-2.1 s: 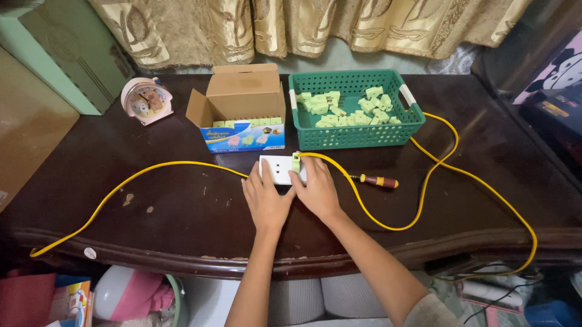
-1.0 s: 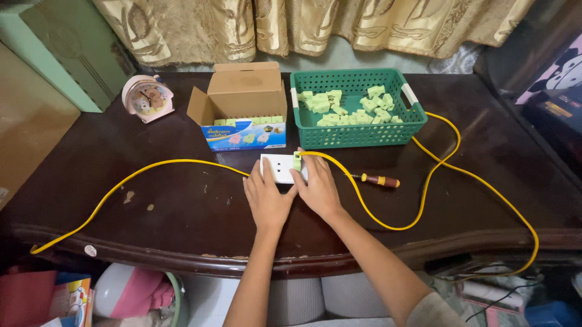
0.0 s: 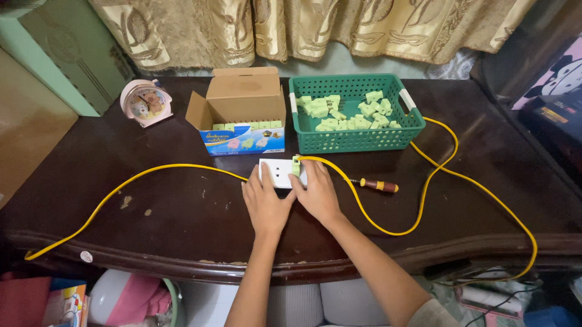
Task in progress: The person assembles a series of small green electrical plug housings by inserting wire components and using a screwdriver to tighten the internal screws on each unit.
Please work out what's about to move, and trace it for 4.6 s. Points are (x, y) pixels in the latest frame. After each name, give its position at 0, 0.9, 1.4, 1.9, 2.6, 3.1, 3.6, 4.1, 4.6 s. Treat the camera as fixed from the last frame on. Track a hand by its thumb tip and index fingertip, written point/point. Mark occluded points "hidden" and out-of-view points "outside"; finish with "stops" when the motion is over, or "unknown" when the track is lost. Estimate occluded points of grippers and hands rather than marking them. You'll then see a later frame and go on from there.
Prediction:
light green plug housing: (296, 166) (297, 166) (296, 166) (298, 166) (307, 164) (321, 203) (323, 210) stops
maroon and yellow screwdriver: (375, 184) (375, 184) (375, 184) (375, 184) (375, 184) (375, 184) (373, 185) (354, 184) (334, 189)
yellow power cable: (425, 193) (426, 191) (425, 190) (426, 191) (435, 193) (459, 213) (466, 217) stops
left hand: (297, 190)/(263, 164) (298, 190)/(263, 164) (298, 190)/(263, 164) (299, 190)/(263, 163) (308, 190)/(270, 162) (322, 214)/(320, 195) (324, 221)/(320, 205) stops
right hand: (292, 176)/(299, 161) (291, 176)/(298, 159) (292, 176)/(299, 162) (292, 174)/(302, 163) (299, 173)/(311, 162) (330, 204)/(327, 207) (379, 191)/(388, 183) (364, 173)/(363, 166) (336, 183)/(337, 171)

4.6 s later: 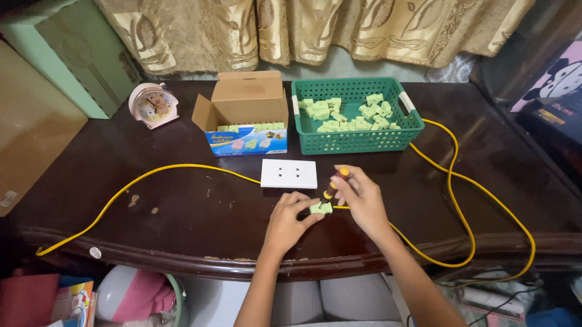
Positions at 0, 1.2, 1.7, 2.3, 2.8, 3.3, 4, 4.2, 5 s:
maroon and yellow screwdriver: (334, 186) (325, 186) (324, 186) (314, 248) (317, 301) (334, 272) (335, 190) (331, 190) (322, 188)
right hand: (336, 180)/(336, 169) (329, 179)/(323, 166) (333, 175)/(319, 167) (318, 194)/(316, 187) (301, 282)/(323, 277) (334, 286)/(335, 270) (333, 187)/(341, 175) (331, 187)/(335, 173) (327, 177)/(323, 170)

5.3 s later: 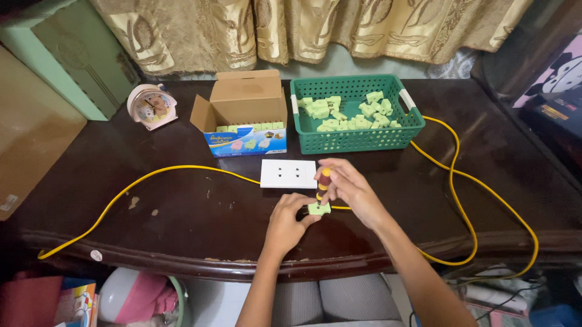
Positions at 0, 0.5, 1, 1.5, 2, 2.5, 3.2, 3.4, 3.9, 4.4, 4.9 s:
right hand: (331, 174)/(319, 162) (317, 177)/(307, 171) (325, 173)/(327, 169) (326, 172)/(325, 170) (325, 174)/(317, 172) (322, 178)/(307, 175) (322, 181)/(310, 180) (327, 177)/(316, 177) (319, 183)/(324, 178) (321, 175)/(307, 174) (321, 178)/(320, 175)

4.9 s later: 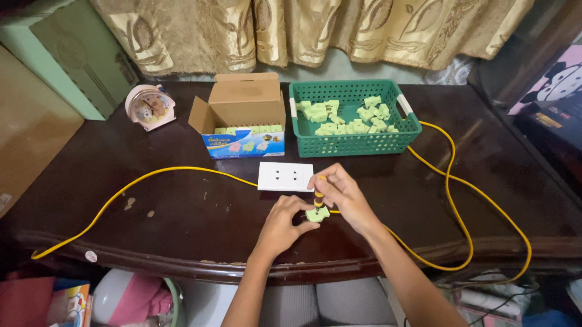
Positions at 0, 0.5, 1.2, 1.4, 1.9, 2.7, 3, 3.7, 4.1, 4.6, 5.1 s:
right hand: (318, 181)/(317, 179) (318, 184)/(306, 187) (317, 183)/(316, 180) (321, 179)/(322, 181) (320, 183)/(309, 184) (322, 178)/(322, 175) (324, 174)/(313, 161) (327, 176)/(320, 175) (324, 179)/(317, 172) (332, 172)/(316, 169) (328, 172)/(314, 165)

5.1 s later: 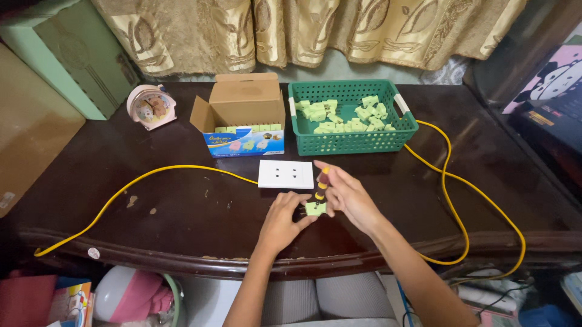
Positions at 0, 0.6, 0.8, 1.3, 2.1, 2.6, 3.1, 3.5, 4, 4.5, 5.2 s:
light green plug housing: (316, 209) (316, 209) (316, 209) (321, 221) (321, 223) (319, 222) (315, 209) (314, 218) (324, 225) (334, 221) (329, 200)
maroon and yellow screwdriver: (322, 186) (322, 189) (327, 190) (339, 187) (352, 187) (356, 193) stops
left hand: (314, 220)/(311, 198) (313, 221)/(312, 199) (315, 222)/(312, 199) (318, 235)/(311, 193) (332, 237)/(314, 203) (322, 234)/(312, 219) (319, 219)/(309, 205) (319, 224)/(308, 214) (335, 205)/(332, 206) (343, 238)/(339, 208) (325, 204)/(324, 196)
right hand: (328, 169)/(314, 163) (323, 180)/(318, 171) (323, 180)/(322, 175) (343, 171)/(341, 170) (359, 181)/(361, 177) (354, 199)/(359, 195) (338, 213)/(339, 212) (338, 223)/(340, 223) (349, 226)/(351, 225) (358, 219)/(359, 217) (366, 206)/(366, 202)

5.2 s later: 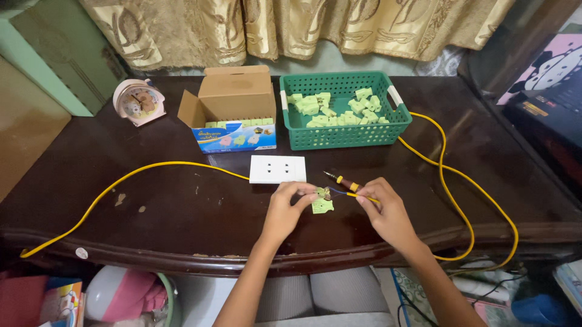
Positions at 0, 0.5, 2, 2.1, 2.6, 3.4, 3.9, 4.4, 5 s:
maroon and yellow screwdriver: (346, 183) (346, 183) (331, 190) (331, 189) (334, 200) (331, 194) (334, 201) (330, 192) (334, 202)
small metal plug prong: (323, 192) (318, 191) (308, 182) (308, 183) (311, 187) stops
left hand: (318, 197)/(316, 190) (310, 191)/(312, 191) (308, 190)/(304, 181) (307, 192)/(305, 183) (309, 195)/(308, 187) (311, 198)/(309, 189) stops
right hand: (358, 199)/(358, 195) (353, 198)/(353, 196) (326, 196)/(330, 188) (329, 194)/(329, 187) (325, 201)/(335, 190) (328, 195)/(328, 183) (326, 202)/(333, 196) (325, 196)/(326, 187) (325, 203)/(336, 195)

